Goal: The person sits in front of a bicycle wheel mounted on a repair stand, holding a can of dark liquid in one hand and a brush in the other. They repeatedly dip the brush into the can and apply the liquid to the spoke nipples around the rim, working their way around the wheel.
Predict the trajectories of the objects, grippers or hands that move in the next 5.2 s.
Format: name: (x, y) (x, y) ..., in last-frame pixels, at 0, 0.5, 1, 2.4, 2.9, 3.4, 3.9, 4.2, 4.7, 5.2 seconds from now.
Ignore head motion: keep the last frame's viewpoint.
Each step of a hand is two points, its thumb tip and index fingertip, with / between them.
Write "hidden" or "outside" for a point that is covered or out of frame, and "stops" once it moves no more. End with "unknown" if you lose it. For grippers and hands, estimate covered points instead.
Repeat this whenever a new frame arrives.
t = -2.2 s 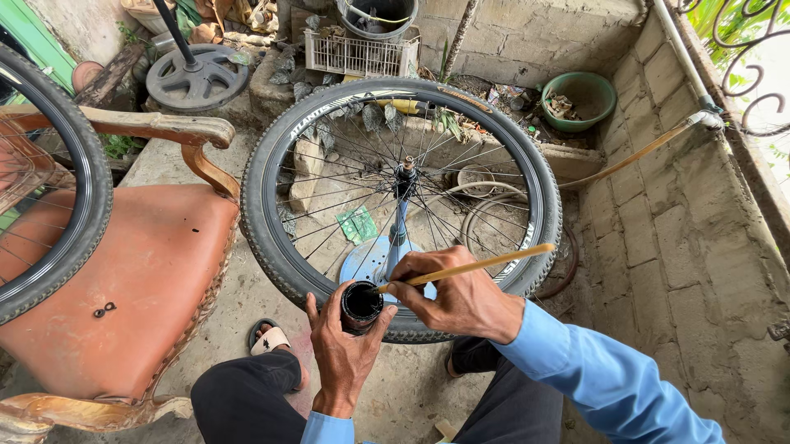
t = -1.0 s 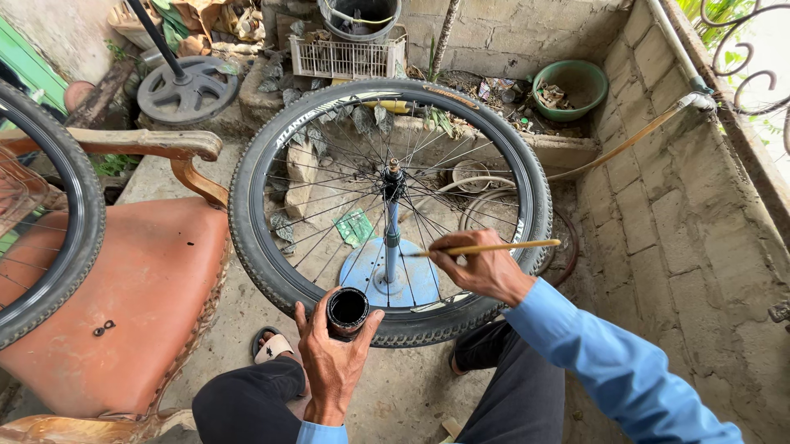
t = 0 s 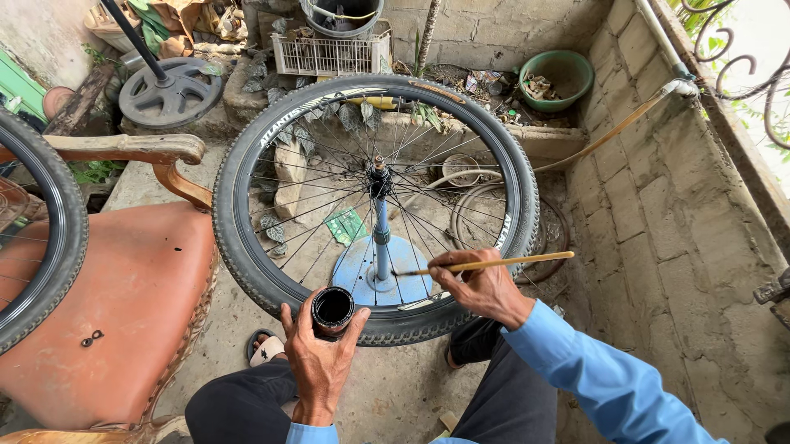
small can of black liquid: (332, 312) (328, 313) (327, 313) (309, 311) (305, 309) (314, 315) (300, 311) (311, 315) stops
long wooden paintbrush: (484, 264) (491, 249) (496, 254) (458, 253) (443, 225) (460, 285) (466, 275) (447, 226) (451, 216) (449, 191)
left hand: (365, 314)/(328, 292) (361, 317)/(326, 294) (360, 315)/(325, 294) (344, 311)/(309, 292) (341, 307)/(302, 289) (348, 314)/(308, 296) (335, 308)/(300, 293) (344, 315)/(311, 299) stops
right hand: (435, 269)/(430, 264) (446, 259)/(444, 263) (451, 267)/(447, 267) (410, 255)/(408, 248) (396, 219)/(395, 207) (410, 288)/(406, 280) (411, 279)/(406, 274) (398, 217)/(399, 207) (408, 216)/(406, 212) (403, 190)/(403, 194)

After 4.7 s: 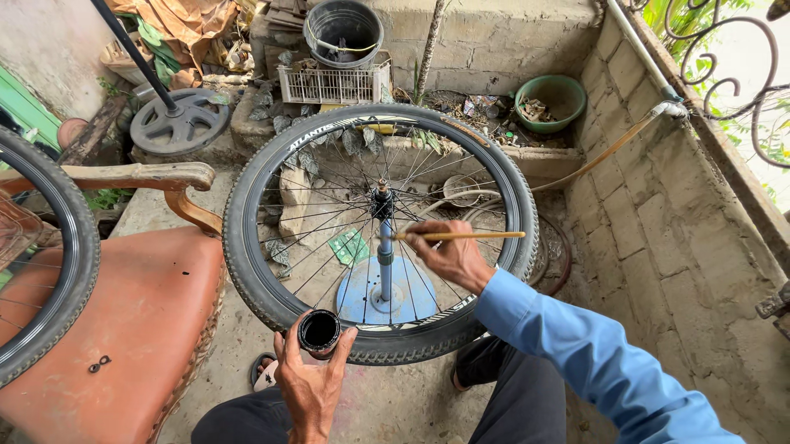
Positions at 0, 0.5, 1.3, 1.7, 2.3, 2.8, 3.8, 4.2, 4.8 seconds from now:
small can of black liquid: (320, 333) (318, 334) (319, 335) (318, 333) (318, 336) (318, 333) (341, 333) stops
long wooden paintbrush: (453, 236) (450, 211) (450, 205) (458, 214) (456, 257) (475, 289) (438, 300) (439, 301) (480, 293)
left hand: (351, 334)/(317, 318) (350, 334)/(315, 317) (352, 334)/(317, 316) (351, 332)/(318, 316) (351, 337)/(315, 320) (352, 335)/(316, 318) (373, 337)/(333, 312) stops
right hand: (411, 237)/(409, 233) (406, 211)/(406, 215) (406, 205)/(407, 208) (413, 212)/(412, 209) (413, 248)/(409, 245) (423, 292)/(419, 283) (379, 323)/(375, 315) (379, 323)/(377, 315) (416, 305)/(407, 302)

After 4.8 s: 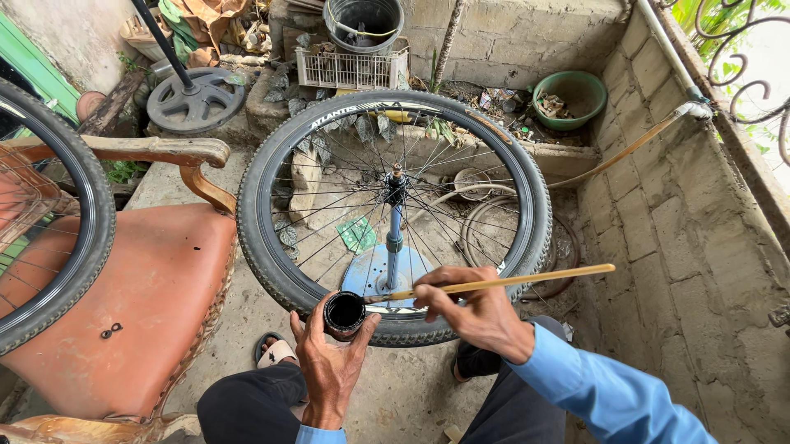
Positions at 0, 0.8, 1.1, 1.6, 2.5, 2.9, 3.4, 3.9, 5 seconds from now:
small can of black liquid: (344, 316) (332, 322) (332, 322) (329, 322) stops
long wooden paintbrush: (489, 284) (476, 289) (471, 294) (477, 281) (479, 249) (475, 246) (474, 236) (473, 230) (486, 234)
left hand: (377, 321)/(340, 298) (364, 324)/(328, 303) (364, 324)/(328, 304) (362, 325)/(328, 305) (361, 324)/(327, 304) stops
right hand: (424, 291)/(414, 288) (424, 293)/(419, 291) (420, 301)/(414, 296) (427, 280)/(423, 279) (432, 245)/(430, 243) (428, 246)/(422, 243) (429, 224)/(424, 222) (428, 215)/(428, 209) (440, 226)/(438, 224)

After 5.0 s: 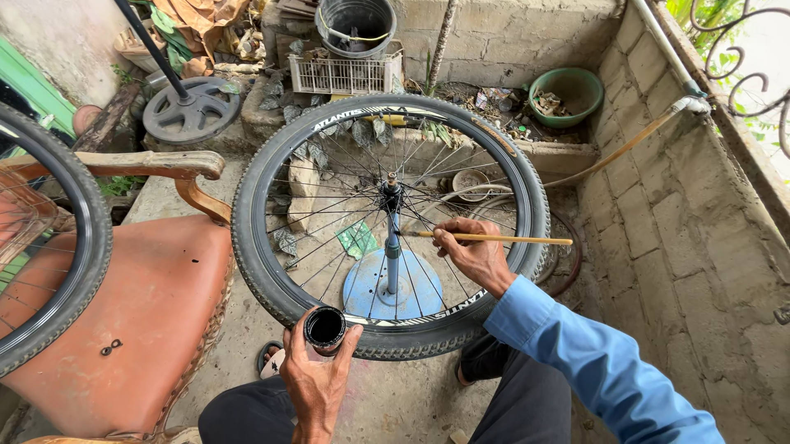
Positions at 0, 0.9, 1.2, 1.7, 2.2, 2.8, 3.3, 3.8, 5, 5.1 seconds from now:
long wooden paintbrush: (485, 238) (462, 246) (463, 286) (476, 273) (487, 284) (486, 284) (488, 279) (479, 281) (500, 269) (498, 268)
right hand: (438, 231)/(436, 228) (422, 231)/(419, 229) (415, 263)/(412, 265) (430, 269)/(423, 269) (437, 292)/(432, 290) (439, 299)/(431, 297) (444, 298)/(437, 298) (434, 298)/(427, 296) (458, 293)/(454, 293) (457, 292)/(453, 290)

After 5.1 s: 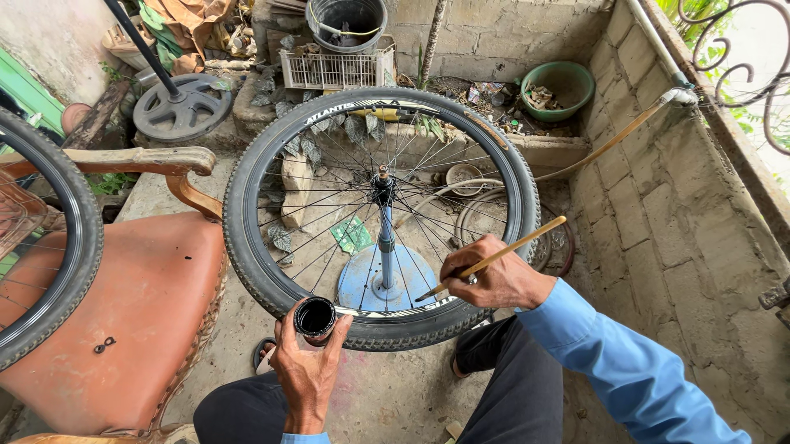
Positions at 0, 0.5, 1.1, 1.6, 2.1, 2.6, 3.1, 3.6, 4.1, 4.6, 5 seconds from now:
small can of black liquid: (315, 321) (313, 319) (311, 318) (353, 322) (365, 325) (365, 326) (363, 325) (340, 330) stops
long wooden paintbrush: (490, 259) (485, 257) (497, 269) (523, 276) (473, 295) (470, 294) (512, 281) (487, 277) (447, 267) (445, 290) (450, 301)
left hand: (347, 320)/(314, 303) (345, 319)/(309, 303) (344, 320)/(313, 298) (386, 325)/(348, 302) (395, 331)/(356, 303) (396, 332)/(356, 302) (394, 332)/(353, 304) (371, 331)/(338, 309) (367, 331)/(332, 311) stops
right hand: (450, 284)/(446, 282) (446, 282)/(441, 281) (439, 274)/(435, 266) (449, 290)/(442, 284) (411, 315)/(405, 310) (410, 314)/(403, 309) (446, 297)/(437, 297) (431, 288)/(423, 282) (405, 268)/(400, 262) (401, 280)/(396, 277) (403, 303)/(396, 296)

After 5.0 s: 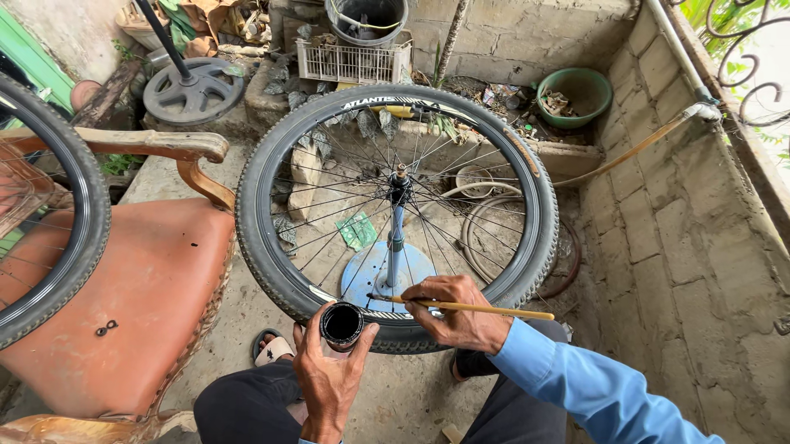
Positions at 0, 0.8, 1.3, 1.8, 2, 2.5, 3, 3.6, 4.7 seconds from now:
long wooden paintbrush: (460, 306) (456, 301) (475, 243) (479, 235) (477, 233) (471, 231) (459, 234) (464, 228) (443, 287)
right hand: (412, 305)/(405, 297) (413, 293)/(404, 288) (429, 250)/(424, 245) (432, 239)/(427, 237) (433, 234)/(428, 231) (432, 225)/(429, 218) (420, 227)/(415, 220) (420, 223)/(416, 218) (410, 277)/(402, 269)

